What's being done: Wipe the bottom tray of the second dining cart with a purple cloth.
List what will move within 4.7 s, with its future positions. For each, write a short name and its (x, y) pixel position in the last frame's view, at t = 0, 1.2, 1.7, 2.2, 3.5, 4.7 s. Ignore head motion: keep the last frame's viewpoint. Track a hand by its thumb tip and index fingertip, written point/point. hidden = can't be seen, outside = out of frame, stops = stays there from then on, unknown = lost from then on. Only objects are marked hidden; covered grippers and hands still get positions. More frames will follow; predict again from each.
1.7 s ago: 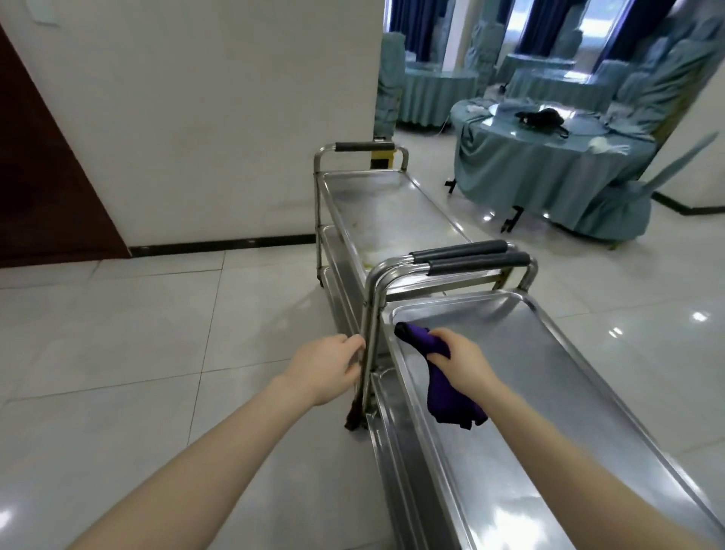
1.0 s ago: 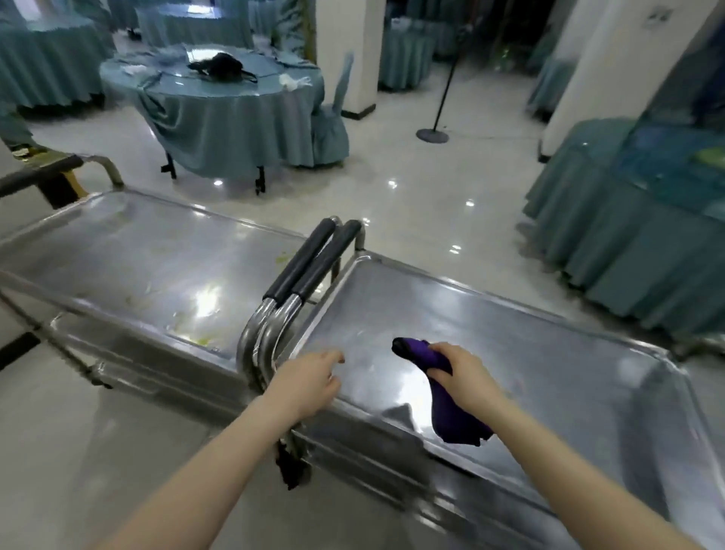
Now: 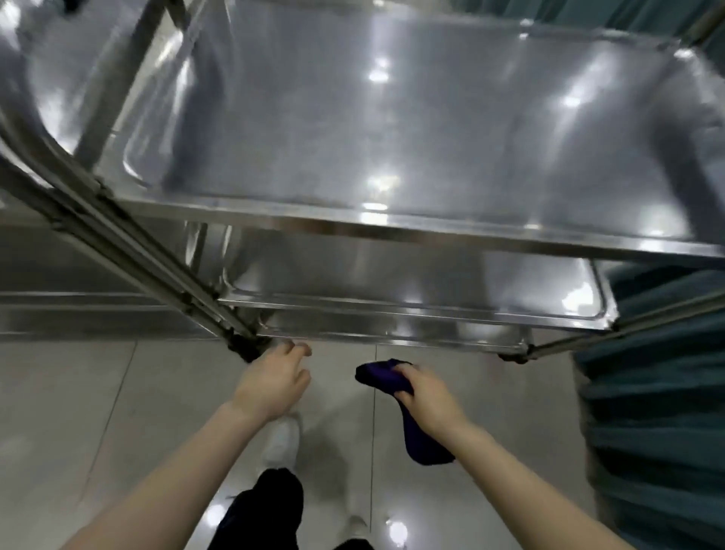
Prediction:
purple cloth: (411, 412) (319, 323) (298, 335) (289, 308) (279, 310) (351, 334)
left hand: (307, 365)/(309, 345) (269, 347)/(268, 334) (268, 352)/(268, 335) (265, 350)/(267, 336) (263, 355)/(265, 341) (312, 322)/(310, 304)
right hand: (397, 389)/(391, 365) (306, 315)/(309, 298) (288, 340)/(282, 323) (274, 306)/(269, 290) (261, 313)/(256, 295) (334, 329)/(341, 312)

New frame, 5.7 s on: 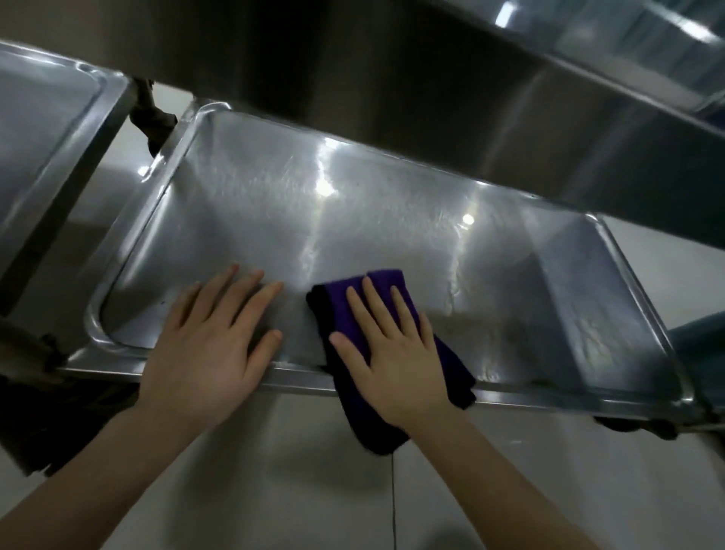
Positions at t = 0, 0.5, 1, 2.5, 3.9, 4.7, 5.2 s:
purple cloth: (383, 354) (411, 322) (458, 295) (543, 372) (533, 305) (581, 358) (576, 305)
left hand: (273, 333)/(267, 289) (278, 336)/(271, 287) (393, 341)/(391, 309) (452, 383)/(411, 329) (494, 382)/(452, 373) (540, 394)/(509, 371) (557, 386)/(536, 364)
right hand: (341, 333)/(354, 285) (371, 300)/(391, 259) (430, 269)/(448, 243) (524, 351)/(526, 318) (524, 266)/(521, 260) (560, 349)/(555, 308) (561, 292)/(560, 266)

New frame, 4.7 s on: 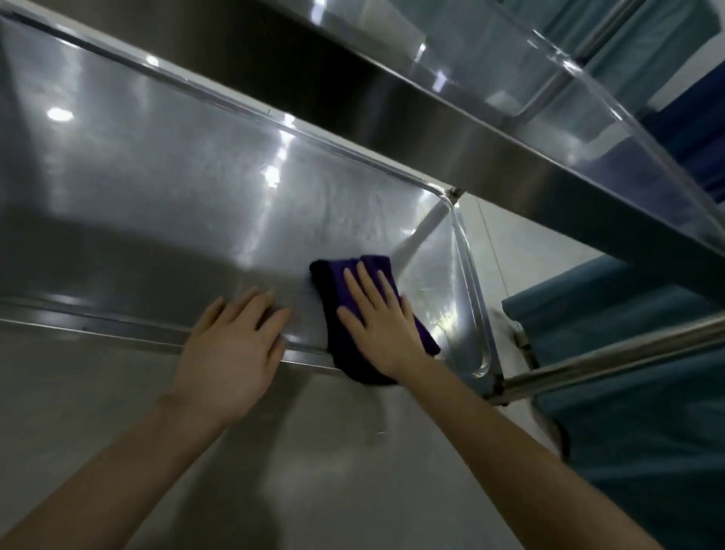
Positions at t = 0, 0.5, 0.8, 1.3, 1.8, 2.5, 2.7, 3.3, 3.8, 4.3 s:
purple cloth: (367, 318) (394, 273) (411, 336) (449, 344) (448, 284) (430, 345) (447, 354) (454, 362) (410, 361) (361, 352)
left hand: (282, 341)/(278, 324) (313, 337)/(311, 319) (326, 350)/(339, 323) (335, 357)/(348, 330) (339, 346)/(352, 324) (278, 328)/(279, 302) (274, 323)/(281, 291) (270, 329)/(278, 292) (263, 328)/(275, 290) (271, 313)/(269, 283)
right hand: (343, 306)/(351, 267) (375, 256)/(385, 234) (391, 322)/(394, 284) (431, 326)/(437, 295) (433, 268)/(443, 250) (413, 328)/(422, 296) (429, 338)/(447, 312) (456, 364)/(465, 347) (410, 362)/(414, 339) (353, 354)/(351, 329)

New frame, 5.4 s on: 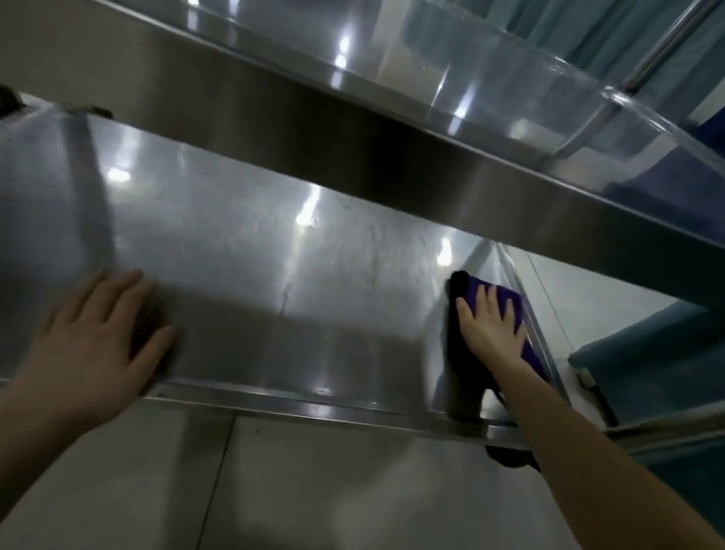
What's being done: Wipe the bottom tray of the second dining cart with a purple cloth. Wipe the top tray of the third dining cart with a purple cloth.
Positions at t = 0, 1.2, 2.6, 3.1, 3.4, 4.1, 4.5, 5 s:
purple cloth: (491, 329) (80, 204) (234, 384) outside hidden hidden hidden hidden
left hand: (173, 325)/(153, 293) outside (49, 397)/(70, 328) unknown
right hand: (462, 301)/(482, 287) outside/(32, 153) (183, 421)/(179, 362) (83, 499)/outside unknown

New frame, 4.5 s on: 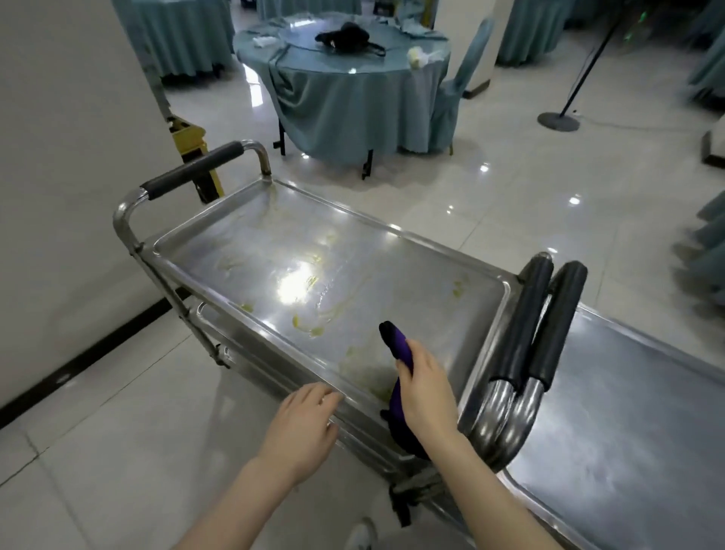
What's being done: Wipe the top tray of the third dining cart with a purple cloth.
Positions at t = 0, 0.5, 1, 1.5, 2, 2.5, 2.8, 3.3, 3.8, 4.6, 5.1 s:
purple cloth: (402, 391) (402, 398) (392, 374) (406, 370) (431, 353) (481, 289) (431, 326) (412, 292) (440, 270) (447, 300) (440, 326)
left hand: (337, 416)/(347, 385) (321, 386)/(334, 380) (318, 371)/(324, 374) (340, 353)/(340, 360) (385, 329)/(397, 312) (389, 328)/(396, 318) (381, 324)/(396, 316) (371, 296)/(379, 296) (359, 286)/(363, 281) (373, 313)/(379, 305) (358, 342)/(365, 334)
right hand: (403, 358)/(401, 340) (388, 387)/(394, 365) (383, 364)/(390, 342) (383, 365)/(403, 343) (417, 346)/(430, 330) (471, 274)/(483, 268) (413, 323)/(422, 305) (396, 288)/(400, 274) (425, 261)/(432, 251) (431, 291)/(439, 279) (425, 316)/(434, 304)

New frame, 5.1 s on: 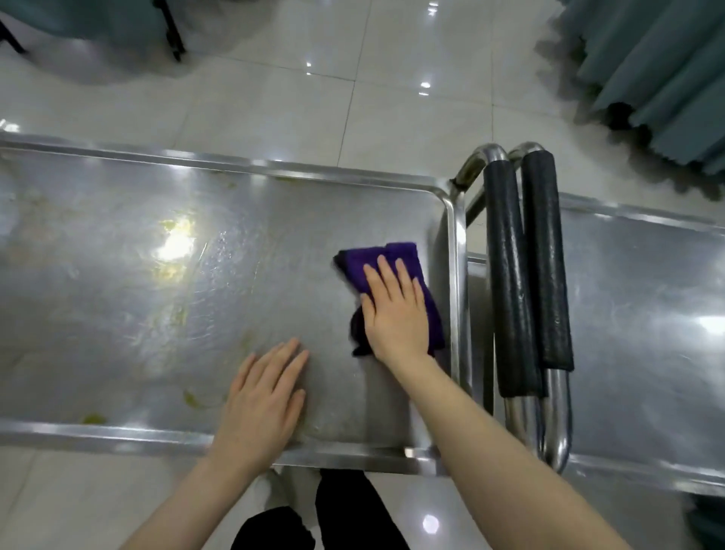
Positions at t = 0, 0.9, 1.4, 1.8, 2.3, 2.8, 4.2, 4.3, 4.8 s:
purple cloth: (391, 298) (316, 302) (270, 383) (249, 357) (300, 196) (258, 301) (117, 404) (106, 362) (69, 403)
left hand: (297, 391)/(300, 362) (220, 432)/(220, 407) (183, 455)/(179, 422) (176, 429)/(170, 396) (207, 371)/(209, 349) (172, 381)/(175, 379) outside/(18, 466) outside/(7, 458) outside
right hand: (367, 295)/(370, 268) (292, 311)/(282, 285) (254, 410)/(230, 391) (225, 379)/(207, 354) (277, 202)/(272, 182) (243, 323)/(224, 305) (89, 435)/(71, 415) (78, 380)/(65, 356) (37, 432)/(32, 402)

